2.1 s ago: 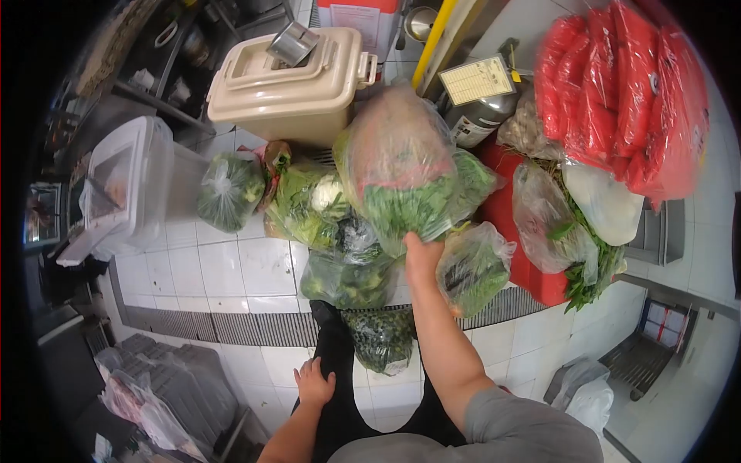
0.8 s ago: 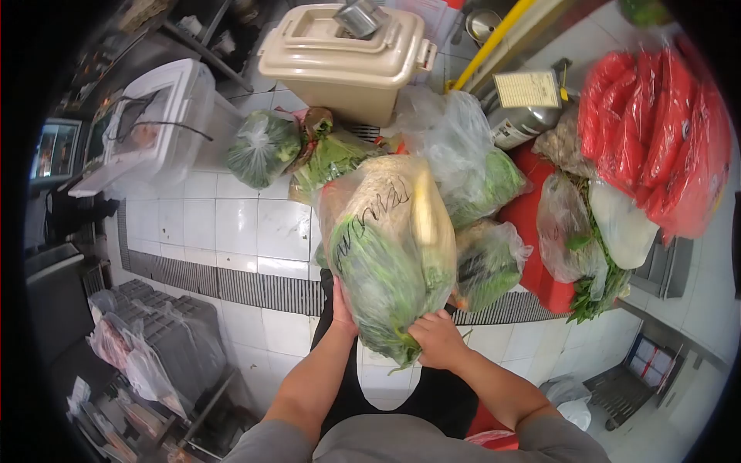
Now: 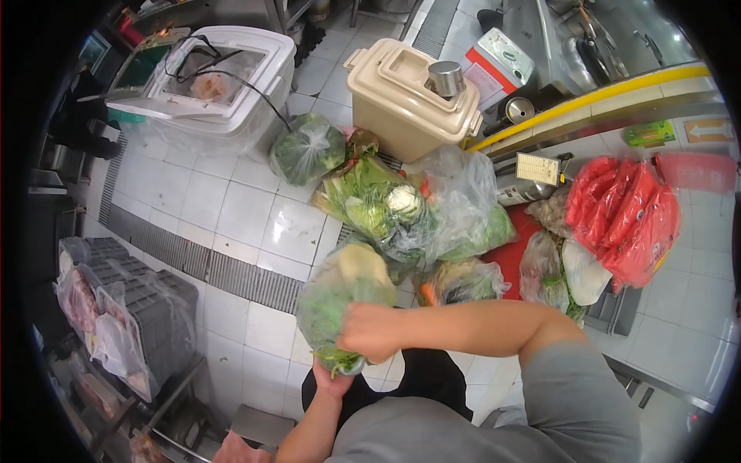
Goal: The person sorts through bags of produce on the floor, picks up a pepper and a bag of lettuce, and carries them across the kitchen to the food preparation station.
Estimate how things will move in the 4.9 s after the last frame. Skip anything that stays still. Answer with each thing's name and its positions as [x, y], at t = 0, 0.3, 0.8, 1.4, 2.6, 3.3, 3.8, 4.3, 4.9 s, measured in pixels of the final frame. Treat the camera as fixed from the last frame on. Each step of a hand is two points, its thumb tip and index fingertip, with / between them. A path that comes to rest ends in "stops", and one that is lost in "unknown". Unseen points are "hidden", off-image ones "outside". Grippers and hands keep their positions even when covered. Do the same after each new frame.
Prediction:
clear bag of leafy greens and pale vegetables: [345, 303] [307, 243] [326, 218] stops
empty translucent plastic bag: [463, 194] [463, 194] [463, 194] [463, 194] [492, 193] [483, 194] stops
long clear bag of lettuce: [480, 235] [480, 235] [480, 235] [480, 235] [480, 235] [443, 233] [448, 235] [462, 239] [468, 240]
left hand: [321, 338]/[340, 326] [315, 280]/[311, 279] [337, 340]/[328, 318] [345, 330]/[342, 314] [352, 329]/[347, 316] [351, 331]/[346, 318] unknown
right hand: [369, 344]/[364, 340] [338, 243]/[335, 243] [416, 225]/[417, 217] [403, 301]/[408, 298] [486, 198]/[486, 197] [444, 194]/[441, 191] [447, 203]/[444, 199] [438, 214]/[440, 213] [434, 201]/[437, 199]

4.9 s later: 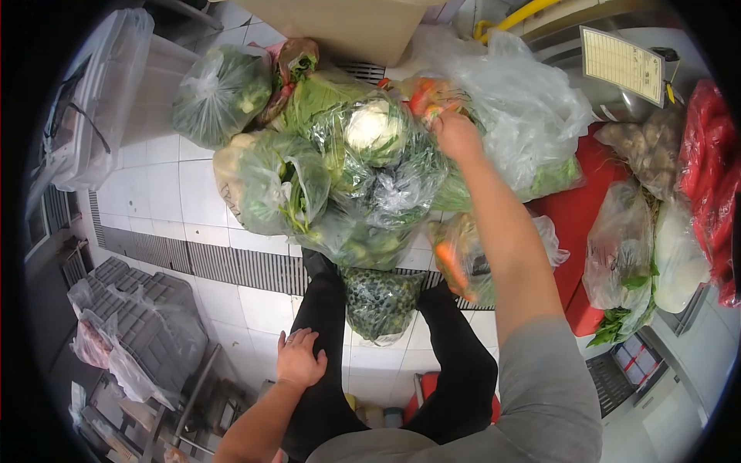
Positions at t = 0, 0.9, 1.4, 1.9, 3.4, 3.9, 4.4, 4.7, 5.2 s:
left hand: [321, 350]/[314, 331] [321, 354]/[314, 335] [314, 353]/[307, 335] [314, 350]/[308, 332] [320, 350]/[316, 332] [320, 351]/[314, 333] [315, 349]/[308, 333] [313, 349]/[306, 332] [327, 324]/[322, 301]
right hand: [434, 121]/[441, 117] [432, 174]/[440, 177] [451, 123]/[455, 113] [452, 83]/[457, 81] [430, 168]/[430, 167] [458, 158]/[469, 140] [444, 104]/[454, 86] [422, 93]/[441, 74] [417, 134]/[422, 116]

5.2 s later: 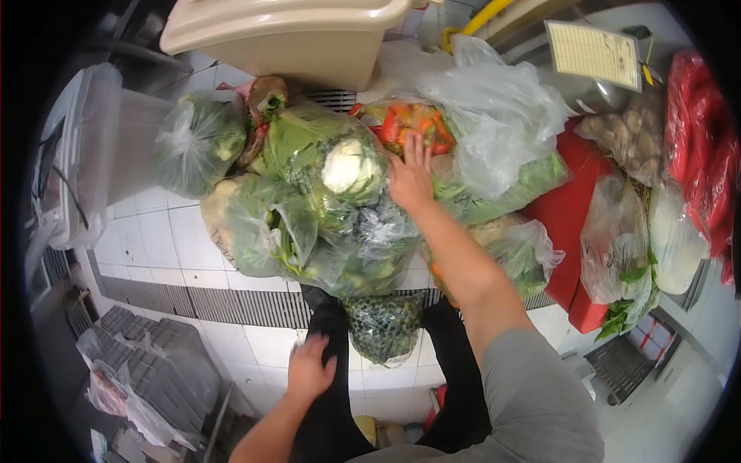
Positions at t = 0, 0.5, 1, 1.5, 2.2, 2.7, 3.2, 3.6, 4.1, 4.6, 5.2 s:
clear bag of red-orange peppers: [415, 127] [398, 122] stops
single red-orange pepper: [357, 110] [357, 110] [355, 110] [357, 109] [358, 100] [350, 103] [343, 105] [376, 104] [421, 338] [423, 381] [425, 373]
left hand: [332, 359]/[324, 338] [340, 213]/[322, 151] [337, 213]/[327, 149] [338, 209]/[329, 149] unknown
right hand: [395, 161]/[397, 141] [393, 156]/[393, 144] [358, 104]/[353, 92] [357, 112]/[348, 110] [358, 111]/[352, 106] [350, 121]/[342, 113] [346, 109]/[344, 105] [373, 118]/[373, 108] [430, 361]/[430, 340] [446, 386]/[435, 371] [519, 295]/[534, 279]

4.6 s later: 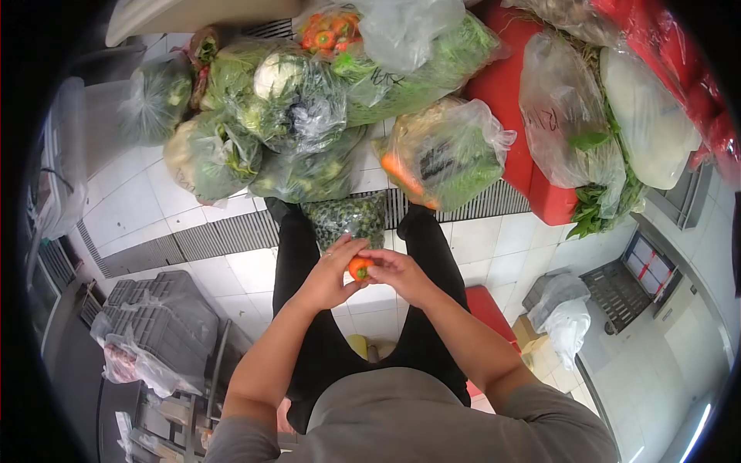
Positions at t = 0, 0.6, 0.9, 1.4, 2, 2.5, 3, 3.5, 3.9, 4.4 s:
single red-orange pepper: [360, 269] [360, 261] [328, 289] [328, 291] [317, 307] [315, 310] [291, 313] [284, 308] [284, 297] [294, 291]
clear bag of carrots and mixed vegetables: [443, 154] [443, 154] [441, 154] [429, 186] [391, 222] [398, 217] [417, 183] [427, 138] stops
left hand: [363, 278]/[366, 240] [364, 259]/[367, 245] [330, 280]/[335, 280] [329, 281]/[332, 283] [320, 293]/[321, 297] [318, 292]/[320, 298] [289, 301]/[294, 302] [294, 307]/[289, 304] [297, 301]/[291, 294] [303, 296]/[290, 289]
right hand: [370, 267]/[361, 252] [453, 169]/[472, 153] [484, 135]/[494, 123] [447, 240]/[446, 238] [381, 291]/[379, 288] [388, 279]/[389, 272] [463, 186]/[473, 177] [471, 172]/[473, 162] [428, 248]/[432, 239] [423, 274]/[426, 263]

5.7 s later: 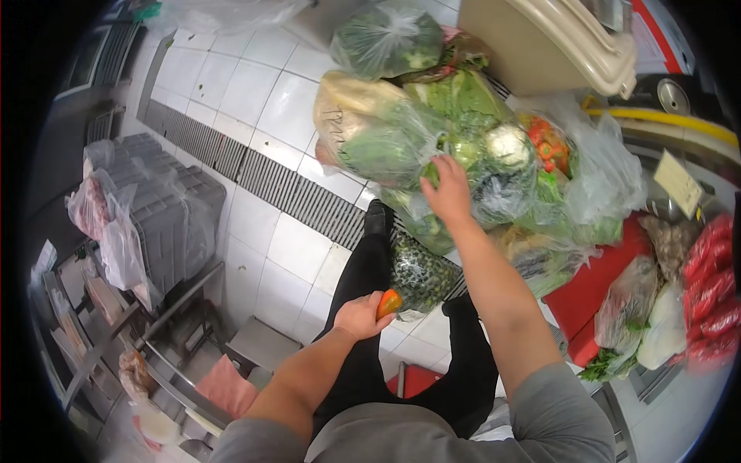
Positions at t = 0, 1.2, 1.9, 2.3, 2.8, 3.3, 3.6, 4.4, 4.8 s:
clear bag of leafy greens and pale vegetables: [376, 130] [362, 126] [369, 129] [370, 128] [364, 144] [362, 147] [332, 149] [386, 150] [385, 152]
single red-orange pepper: [388, 303] [359, 289] [369, 291] [372, 293] [378, 295] [376, 290] [376, 288] [382, 283] [386, 285]
left hand: [392, 313]/[379, 297] [362, 298]/[351, 284] [375, 299]/[362, 283] [378, 302]/[365, 285] [383, 304]/[370, 287] [379, 301]/[366, 286] [380, 298]/[366, 284] [384, 294]/[371, 281] [388, 295]/[374, 283]
right hand: [425, 178]/[435, 157] [392, 139]/[404, 118] [418, 153]/[434, 148] [422, 150]/[431, 146] [384, 192]/[387, 191] [296, 146]/[308, 144] [322, 213]/[326, 209] [464, 179]/[466, 174] [453, 192]/[458, 171]

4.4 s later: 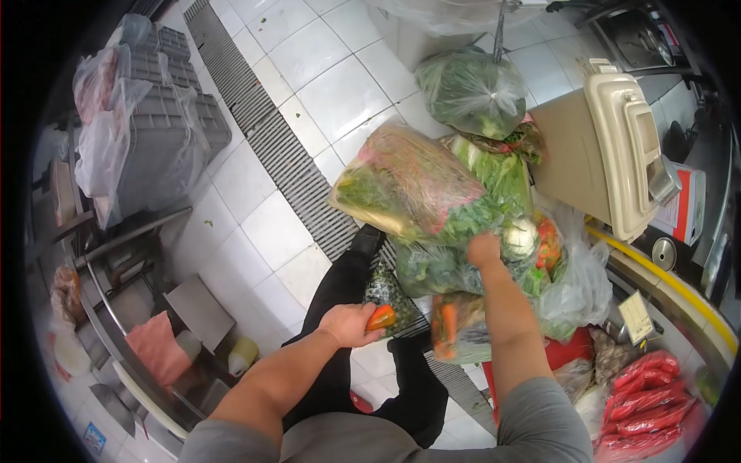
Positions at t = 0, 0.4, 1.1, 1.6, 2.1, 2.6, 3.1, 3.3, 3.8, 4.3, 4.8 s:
clear bag of leafy greens and pale vegetables: [411, 185] [410, 187] [399, 200] stops
empty translucent plastic bag: [579, 284] [579, 284] [579, 284] [582, 286] [571, 298] stops
long clear bag of lettuce: [544, 301] [544, 301] [544, 301] [544, 301] [545, 310] [535, 317] stops
single red-orange pepper: [381, 317] [383, 320] [387, 327] [397, 336] [405, 339] [401, 337] [406, 341] [406, 344] [396, 344] [390, 343] [399, 345]
clear bag of carrots and mixed vegetables: [461, 326] [461, 326] [461, 326] [461, 326] [461, 326] [469, 323] [463, 321] [455, 324] [384, 322] [379, 317] [401, 326]
left hand: [381, 328]/[370, 312] [383, 330]/[372, 314] [389, 337]/[383, 320] [398, 345]/[394, 330] [406, 348]/[402, 333] [401, 346]/[398, 331] [406, 350]/[404, 335] [406, 352]/[404, 337] [397, 353]/[394, 338] [391, 351]/[389, 338] [400, 353]/[396, 339]
right hand: [474, 248]/[476, 244] [460, 255]/[472, 238] [438, 281]/[441, 277] [545, 305]/[542, 309] [568, 319]/[580, 311] [523, 334]/[539, 338] [505, 347]/[508, 347] [484, 365]/[486, 366] [374, 377]/[376, 373] [366, 371]/[369, 361] [407, 378]/[405, 377]

